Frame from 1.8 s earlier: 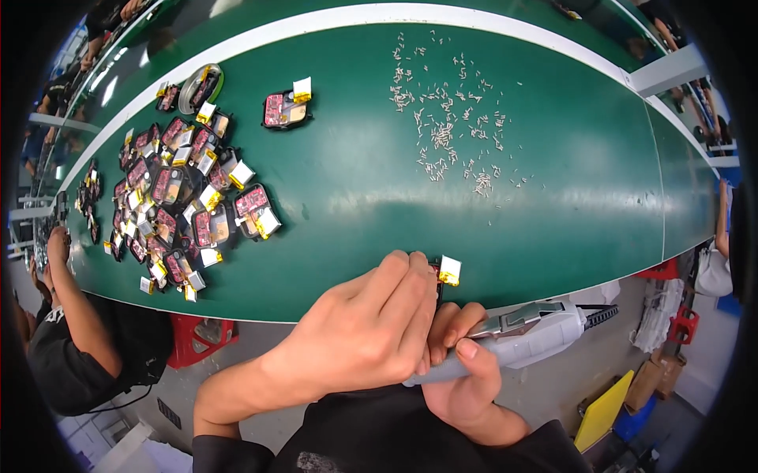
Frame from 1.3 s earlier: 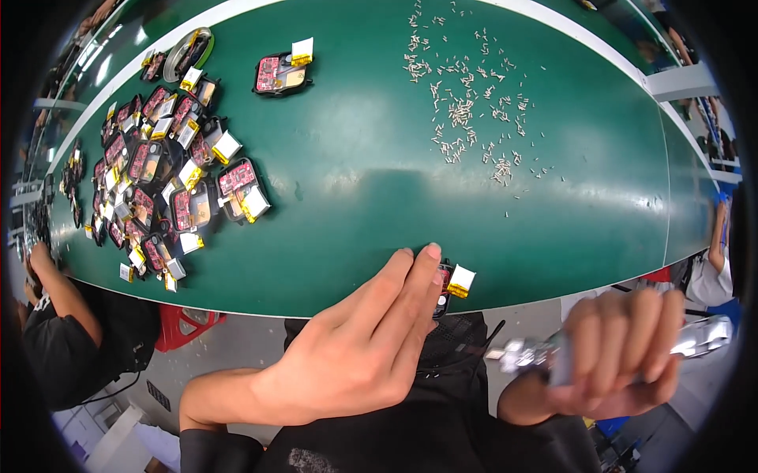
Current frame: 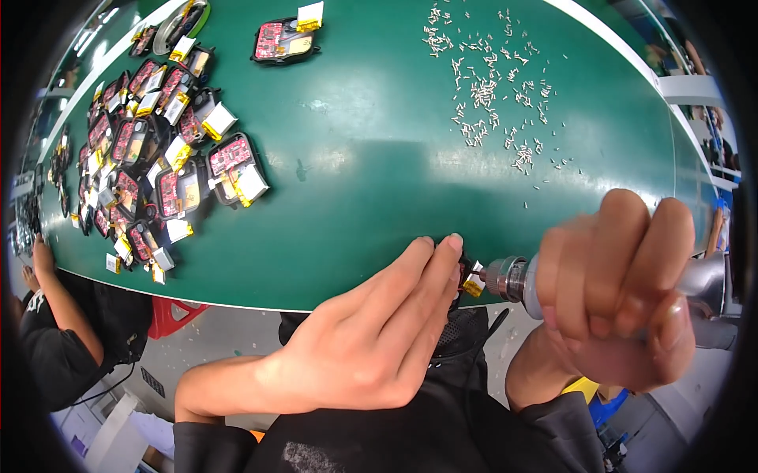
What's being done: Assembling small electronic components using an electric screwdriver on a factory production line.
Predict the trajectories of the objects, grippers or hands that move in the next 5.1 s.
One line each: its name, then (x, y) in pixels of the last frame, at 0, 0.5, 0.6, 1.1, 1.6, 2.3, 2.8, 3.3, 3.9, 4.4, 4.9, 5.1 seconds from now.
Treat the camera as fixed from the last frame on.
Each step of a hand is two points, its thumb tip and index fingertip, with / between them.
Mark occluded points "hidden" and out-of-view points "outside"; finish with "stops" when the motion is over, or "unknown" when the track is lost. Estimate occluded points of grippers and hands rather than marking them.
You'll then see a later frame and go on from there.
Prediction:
grey electric screwdriver: (610, 286) (661, 313) (655, 296) (605, 283) (612, 286) (610, 286) (622, 315) (619, 330) (612, 303) (606, 272) (616, 266) (618, 276)
black casing with red circuit board and battery: (462, 278) (423, 254) (308, 185) hidden hidden hidden hidden hidden hidden hidden hidden hidden
tiny silver screw: hidden hidden hidden hidden hidden (413, 34) (456, 310) (455, 328) (495, 314) (475, 278) (467, 302) (463, 312)
left hand: (418, 307)/(434, 267) (391, 289)/(423, 246) (290, 234)/(288, 173) (396, 71)/(408, 35) (415, 16)/(407, 9) (398, 40)/(406, 26) (444, 300)/(449, 302) (457, 316)/(451, 332) (473, 300)/(470, 295) (411, 70)/(364, 106) outside outside
right hand: (683, 309)/(640, 300) (668, 367)/(658, 343) (691, 304)/(676, 303) (622, 274)/(607, 279) (615, 287)/(604, 289) (619, 279)/(606, 285) (663, 305)/(653, 307) (680, 330)/(668, 320) (664, 289)/(652, 289) (627, 256)/(613, 258) (611, 260)/(592, 258) (618, 266)/(596, 266)

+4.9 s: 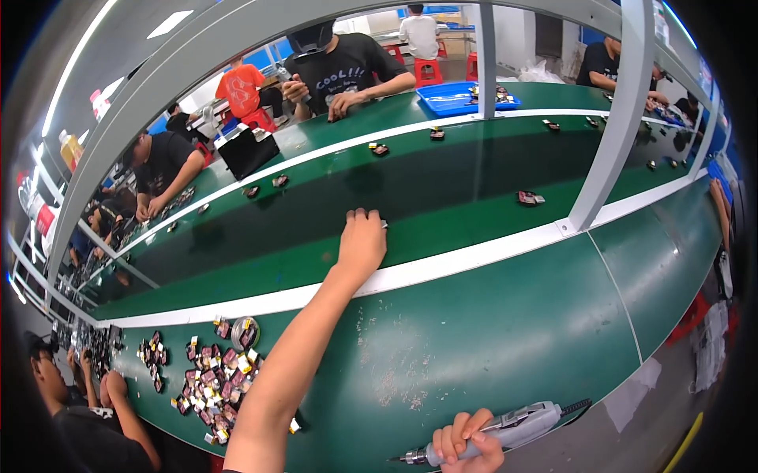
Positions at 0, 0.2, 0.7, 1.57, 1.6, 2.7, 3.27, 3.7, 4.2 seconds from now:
grey electric screwdriver: (491, 434) (493, 439) (473, 456) outside outside (396, 458) (484, 448) (489, 440) (493, 443)
black casing with red circuit board and battery: (378, 223) (373, 245) (373, 450) (386, 460) (389, 460) (389, 460) hidden hidden hidden
tiny silver screw: (389, 467) (387, 471) outside hidden hidden hidden hidden hidden hidden
left hand: (382, 232)/(373, 216) (370, 254)/(372, 233) (364, 465)/(377, 440) outside/(388, 455) outside/(389, 456) outside/(383, 458) (246, 404)/(235, 381) (342, 372)/(341, 362) (340, 417)/(342, 416)
right hand: (480, 433)/(467, 436) (486, 435)/(472, 439) (478, 453)/(472, 456) outside outside (377, 466)/(403, 464) (497, 447)/(485, 448) (492, 435)/(481, 440) (493, 440)/(484, 446)

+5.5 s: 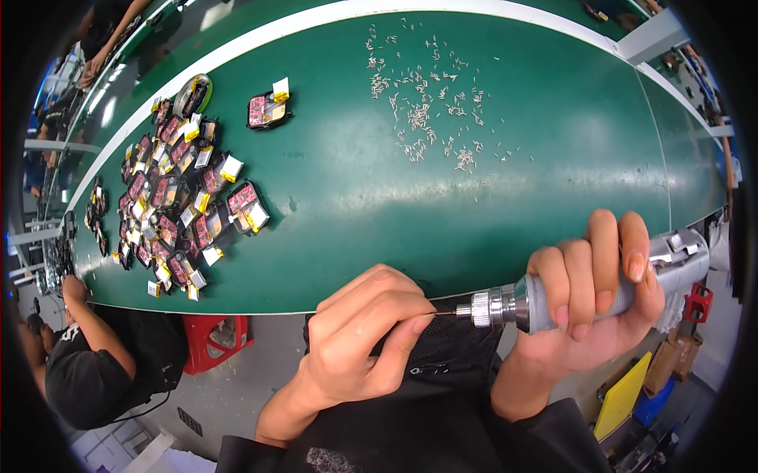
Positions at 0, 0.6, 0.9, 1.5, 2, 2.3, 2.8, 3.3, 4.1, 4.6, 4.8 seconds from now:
grey electric screwdriver: (586, 290) (572, 253) (573, 255) (571, 254) (577, 252) (579, 249) (573, 257) (554, 285) (495, 322) (580, 278) (548, 250)
black casing with red circuit board and battery: (194, 97) (194, 97) (195, 99) (121, 156) hidden hidden hidden hidden hidden hidden hidden
black casing with red circuit board and battery: (596, 13) (596, 13) (596, 13) (596, 13) (596, 13) outside outside (389, 243) (419, 278) (429, 288) (439, 287)
tiny silver screw: (434, 313) (432, 286) (438, 292) (436, 292) (444, 292) (436, 302) (423, 318) (411, 334) (419, 309) (425, 289) (412, 262)
left hand: (426, 310)/(426, 308) (200, 121)/(193, 108) (200, 106)/(189, 98) (122, 150)/(118, 145) (373, 3)/outside outside (367, 8)/outside (355, 277)/(384, 220) (386, 296)/(397, 263) stops
right hand: (652, 270)/(636, 274) (596, 229)/(585, 232) (590, 232)/(578, 239) (589, 232)/(574, 240) (579, 241)/(567, 242) (570, 245)/(558, 246) (569, 250)/(558, 251) (570, 276)/(554, 282) (456, 328)/(448, 319) (658, 284)/(629, 288) (637, 226)/(603, 238)

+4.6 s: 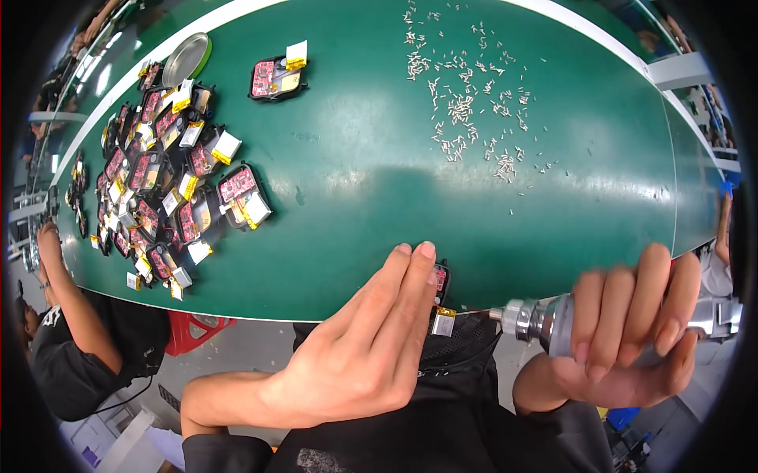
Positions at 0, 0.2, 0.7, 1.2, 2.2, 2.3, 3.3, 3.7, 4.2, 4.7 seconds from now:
grey electric screwdriver: (622, 320) (599, 288) (569, 288) (618, 309) (592, 275) (592, 274) (593, 281) (612, 317) (597, 330) hidden
black casing with red circuit board and battery: (439, 291) (443, 289) (442, 290) (399, 307) hidden hidden hidden hidden hidden hidden
tiny silver screw: (459, 312) (446, 279) hidden hidden hidden hidden hidden hidden hidden hidden
tiny silver screw: hidden hidden hidden hidden hidden hidden (383, 101) (408, 203) (433, 336) (448, 330)
left hand: (399, 303)/(412, 278) (402, 299)/(414, 276) (397, 305)/(412, 272) (374, 309)/(385, 272) (392, 99)/(401, 78) (390, 97)/(399, 78) (368, 107)/(370, 99) (405, 303)/(421, 308) (423, 330)/(437, 336) (442, 324)/(442, 329)
right hand: (689, 342)/(662, 337) (687, 287)/(653, 287) (653, 301)/(612, 296) (656, 344)/(629, 325) (600, 273)/(588, 267) (599, 273)/(587, 267) (602, 274)/(590, 274) (668, 298)/(658, 286) (668, 324)/(660, 307) unknown

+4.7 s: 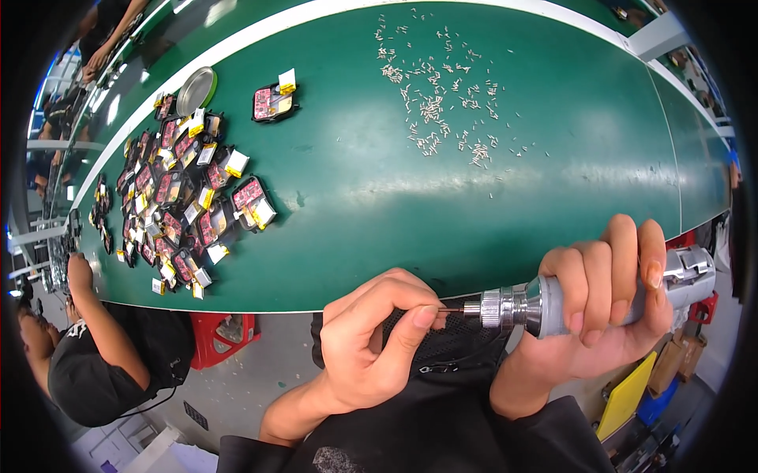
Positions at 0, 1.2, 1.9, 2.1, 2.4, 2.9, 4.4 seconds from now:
grey electric screwdriver: hidden (587, 227) (590, 247) (562, 287) (511, 329) (512, 316) (580, 268)
black casing with red circuit board and battery: hidden outside (434, 140) (430, 237) (436, 270) (436, 269) hidden
tiny silver screw: (441, 310) (456, 260) (456, 282) (422, 343) hidden hidden (446, 264)
left hand: (435, 303)/(436, 309) outside (366, 202)/(404, 134) (384, 272)/(408, 224) (403, 293)/(420, 255) (406, 297)/(420, 260) unknown

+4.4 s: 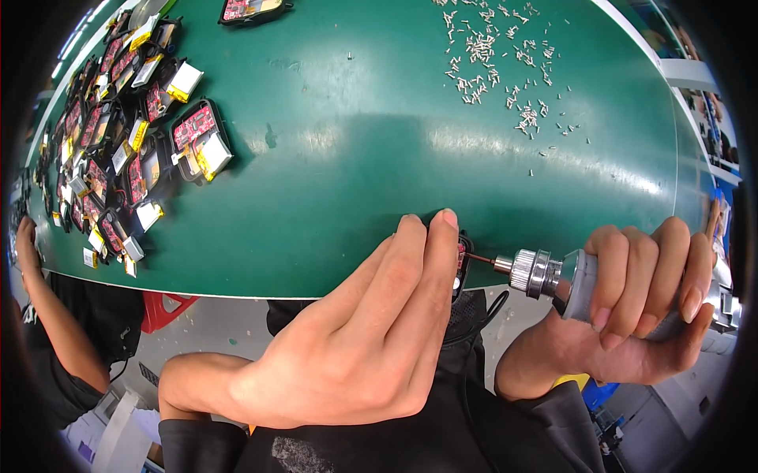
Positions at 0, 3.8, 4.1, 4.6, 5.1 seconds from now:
grey electric screwdriver: (628, 290) hidden hidden hidden (618, 271)

